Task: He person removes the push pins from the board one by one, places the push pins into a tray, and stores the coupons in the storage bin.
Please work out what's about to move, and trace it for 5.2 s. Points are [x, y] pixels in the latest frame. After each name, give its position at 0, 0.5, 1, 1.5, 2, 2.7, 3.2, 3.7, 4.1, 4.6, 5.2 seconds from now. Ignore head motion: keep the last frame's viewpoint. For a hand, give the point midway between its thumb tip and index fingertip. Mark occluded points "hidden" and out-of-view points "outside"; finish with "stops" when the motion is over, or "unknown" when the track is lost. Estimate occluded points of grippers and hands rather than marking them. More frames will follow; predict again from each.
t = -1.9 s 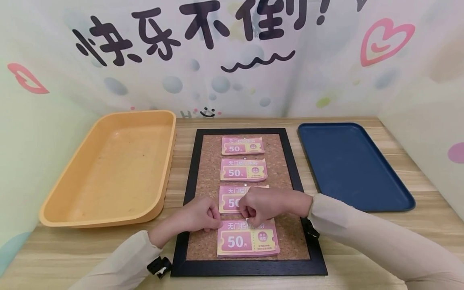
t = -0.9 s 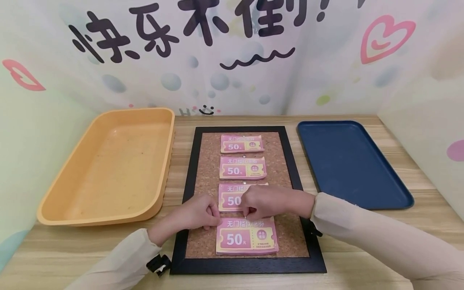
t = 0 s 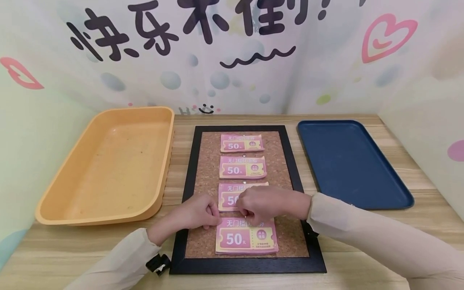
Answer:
pink and yellow coupon: [246, 235] [244, 235] [244, 236] [245, 236] [245, 235] [231, 220] [194, 187] [147, 160] [129, 155] [129, 162] [127, 167]
small metal push pin: hidden hidden hidden hidden hidden [273, 186] [312, 164] [335, 158] [341, 156] stops
left hand: [219, 222] [219, 219] [221, 218] [222, 219] [222, 220] [208, 203] [167, 175] [120, 152] [105, 147] [109, 154] [110, 157]
right hand: [247, 218] [247, 218] [247, 217] [247, 217] [247, 215] [275, 187] [311, 165] [334, 158] [339, 155] [345, 156] [343, 157]

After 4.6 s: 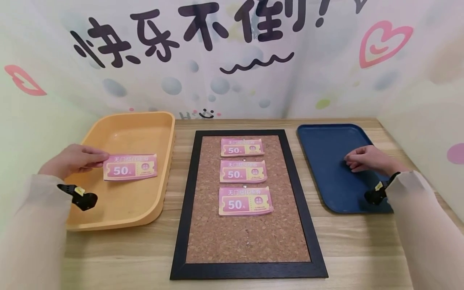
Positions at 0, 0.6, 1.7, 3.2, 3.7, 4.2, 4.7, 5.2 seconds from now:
left hand: [110, 158] [111, 161] [114, 163] [197, 176] [223, 193] [220, 191] [221, 190] [223, 192]
right hand: [344, 159] [343, 160] [343, 160] [277, 172] [256, 187] [247, 185] stops

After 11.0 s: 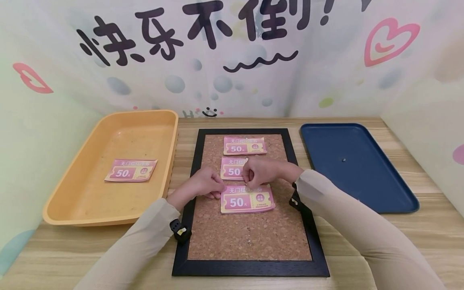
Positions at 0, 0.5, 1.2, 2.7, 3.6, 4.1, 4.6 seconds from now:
pink and yellow coupon: [248, 198] [248, 198] [248, 198] [230, 196] [170, 159] [139, 148] [131, 150]
small metal push pin: hidden hidden hidden [289, 163] [345, 157] [356, 161] [357, 165]

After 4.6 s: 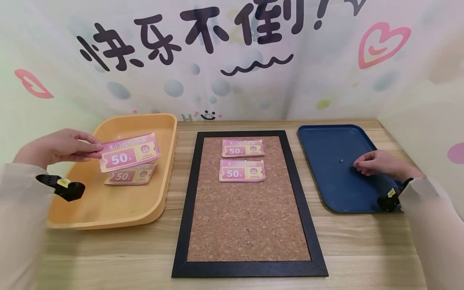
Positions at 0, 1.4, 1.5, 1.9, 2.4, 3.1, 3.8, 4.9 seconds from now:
pink and yellow coupon: [130, 152] [134, 162] stops
left hand: [107, 149] [113, 157] [113, 158] [112, 158] [117, 144] [193, 139] [219, 160] [223, 162]
right hand: [354, 166] [353, 166] [353, 166] [353, 165] [348, 155] [277, 154] [247, 160] [246, 160]

